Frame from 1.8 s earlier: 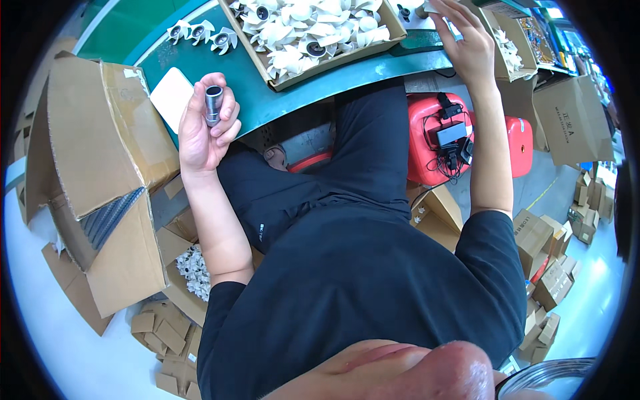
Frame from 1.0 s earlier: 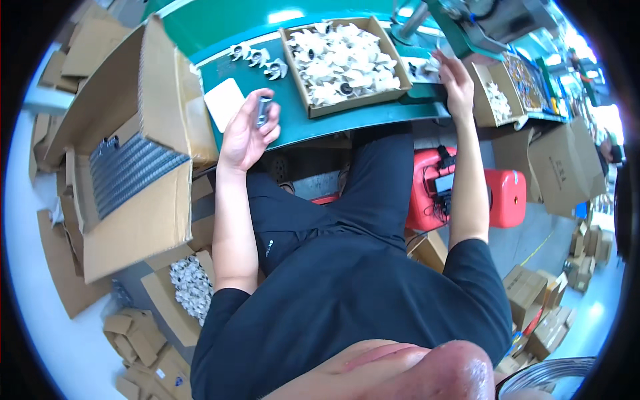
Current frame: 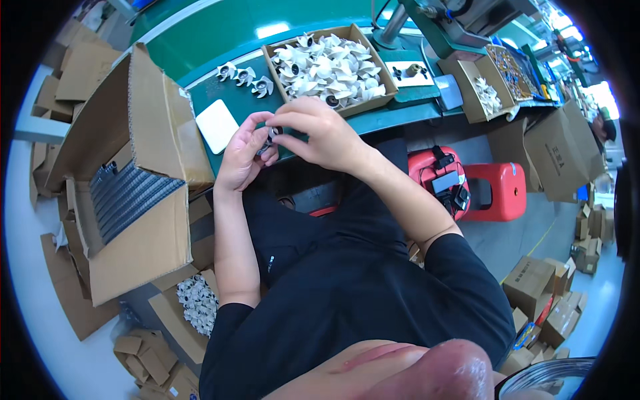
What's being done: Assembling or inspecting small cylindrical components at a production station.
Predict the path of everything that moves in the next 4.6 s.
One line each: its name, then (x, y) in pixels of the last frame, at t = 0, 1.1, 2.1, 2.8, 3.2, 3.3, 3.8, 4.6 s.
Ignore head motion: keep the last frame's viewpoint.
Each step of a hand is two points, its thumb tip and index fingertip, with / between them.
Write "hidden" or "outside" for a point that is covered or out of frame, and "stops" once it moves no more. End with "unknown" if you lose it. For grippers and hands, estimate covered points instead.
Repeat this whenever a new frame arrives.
stack of metal rings: (268, 140) (248, 131) (242, 136) stops
metal ring: (275, 131) (410, 71) (410, 71) (410, 71) (410, 71) (410, 71) hidden hidden
white plastic fan impeller: hidden (476, 82) (474, 67) (416, 66) (415, 67) (416, 67) (417, 65) (425, 72)
left hand: (260, 126)/(272, 118) (244, 118)/(267, 112) (234, 120)/(264, 113) stops
right hand: (284, 137)/(275, 118) (477, 82)/(480, 76) (471, 69)/(473, 59) (422, 73)/(421, 61) (422, 73)/(414, 59) (424, 74)/(415, 60) (450, 58)/(446, 50) (416, 74)/(427, 61)

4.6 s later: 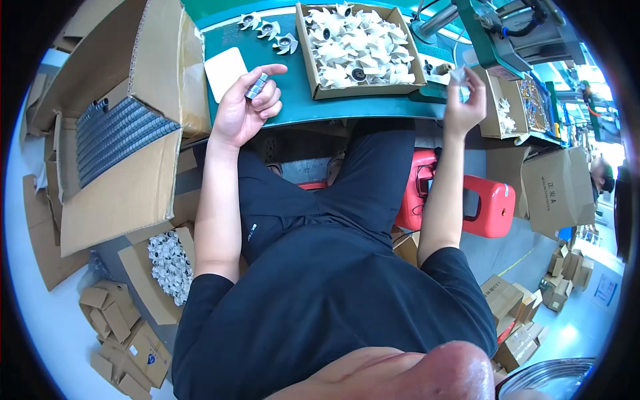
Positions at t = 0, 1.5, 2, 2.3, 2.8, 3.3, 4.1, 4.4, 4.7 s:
stack of metal rings: (257, 86) (225, 158) (228, 155) (229, 153) (226, 151) (228, 149) (224, 149) hidden hidden
white plastic fan impeller: hidden hidden hidden hidden (505, 105) (490, 81) (458, 71) stops
left hand: (256, 67)/(287, 68) (227, 144)/(235, 141) (236, 141)/(244, 141) (228, 139)/(239, 139) (224, 139)/(235, 140) (227, 135)/(238, 137) (221, 137)/(230, 144) (224, 133)/(230, 142) (228, 132)/(234, 143)
right hand: (450, 76)/(463, 67) (441, 65)/(450, 63) (439, 70)/(452, 60) (506, 82)/(506, 82) (501, 92)/(507, 100) (501, 77)/(494, 68) (461, 66)/(454, 65) stops

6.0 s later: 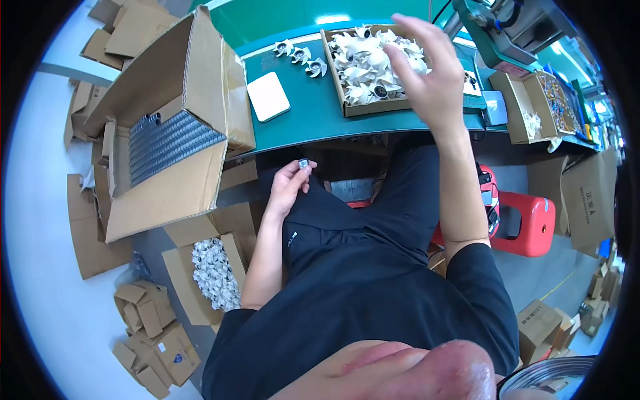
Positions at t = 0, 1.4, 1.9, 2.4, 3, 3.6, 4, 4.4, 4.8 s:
stack of metal rings: (303, 164) (308, 137) (306, 189) (338, 198) hidden hidden (284, 202) hidden hidden
white plastic fan impeller: hidden hidden hidden hidden (536, 127) (538, 100) (484, 66) (475, 74) (473, 76)
left hand: (307, 169)/(315, 165) (297, 130)/(311, 148) (296, 175)/(290, 197) (324, 194)/(311, 217) (329, 273)/(322, 288) (311, 330)/(308, 331) (306, 199)/(298, 207) (258, 179)/(262, 190) (263, 156)/(264, 162)
right hand: (392, 59)/(401, 32) (467, 74)/(472, 70) (481, 74)/(481, 67) (548, 117)/(544, 108) (542, 126)/(537, 120) (538, 102)/(539, 91) (483, 77)/(488, 68) (475, 82)/(480, 71) (473, 82)/(473, 71)

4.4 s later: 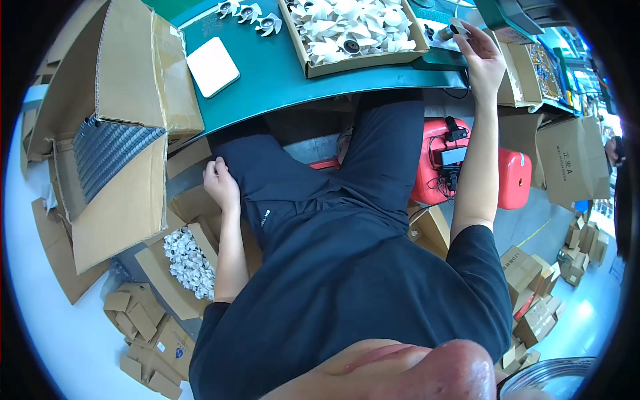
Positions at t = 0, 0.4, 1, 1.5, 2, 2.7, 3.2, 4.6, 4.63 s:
stack of metal rings: hidden hidden hidden (217, 147) (245, 145) (300, 144) (318, 148) hidden hidden
metal ring: hidden hidden hidden hidden hidden hidden (343, 130) (449, 34) (449, 34)
left hand: (215, 159)/(221, 170) (217, 133)/(220, 139) (220, 129)/(219, 130) (222, 132)/(221, 131) (218, 132)/(225, 132) (300, 146)/(307, 129) (319, 150)/(328, 136) outside/(304, 321) outside/(322, 337)
right hand: (459, 38)/(464, 26) (458, 38)/(460, 26) (458, 40)/(458, 27) (489, 47)/(493, 35) (467, 28)/(467, 25) (371, 50)/(380, 7) (351, 142)/(347, 121) (509, 76)/(511, 71) (510, 75)/(512, 70)

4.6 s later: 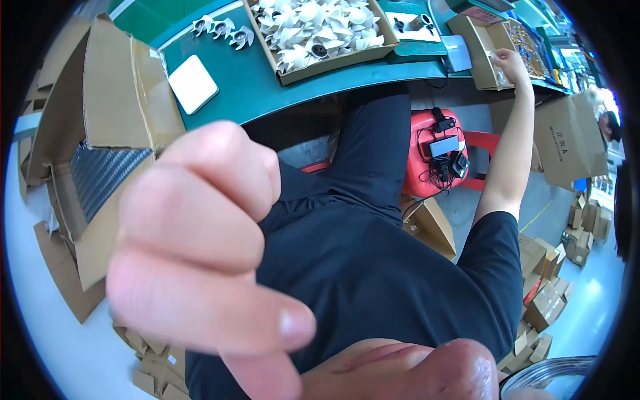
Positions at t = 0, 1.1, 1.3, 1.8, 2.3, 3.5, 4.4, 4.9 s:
stack of metal rings: hidden (195, 115) (203, 111) (218, 103) hidden (201, 105) (330, 36) (412, 19)
white plastic fan impeller: (494, 57) (420, 18) (419, 19) (419, 21) (425, 19) (379, 36) hidden hidden
left hand: outside/(266, 326) (210, 102)/(212, 114) (221, 86)/(222, 99) (238, 80)/(238, 94) unknown
right hand: (488, 57)/(490, 52) (427, 23)/(426, 12) (426, 24)/(424, 15) (425, 26)/(421, 16) (474, 20)/(470, 14) (371, 30)/(386, 22) (234, 105)/(227, 94) (401, 24)/(415, 16)

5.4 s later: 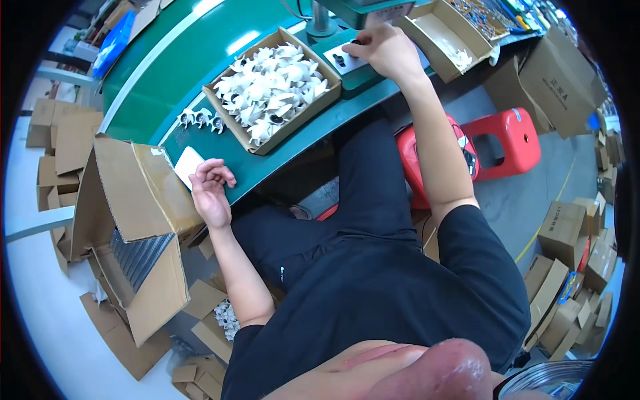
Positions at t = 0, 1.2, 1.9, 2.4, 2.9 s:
white plastic fan impeller: hidden (432, 18) (363, 36) (357, 43) (349, 48)
left hand: (188, 175)/(221, 160) (208, 166)/(232, 161) (219, 170)/(235, 166) (215, 169)/(226, 166) unknown
right hand: (348, 49)/(363, 42) (424, 23)/(431, 15) (369, 41)/(368, 30) (367, 46)/(360, 39) (354, 51)/(346, 44)

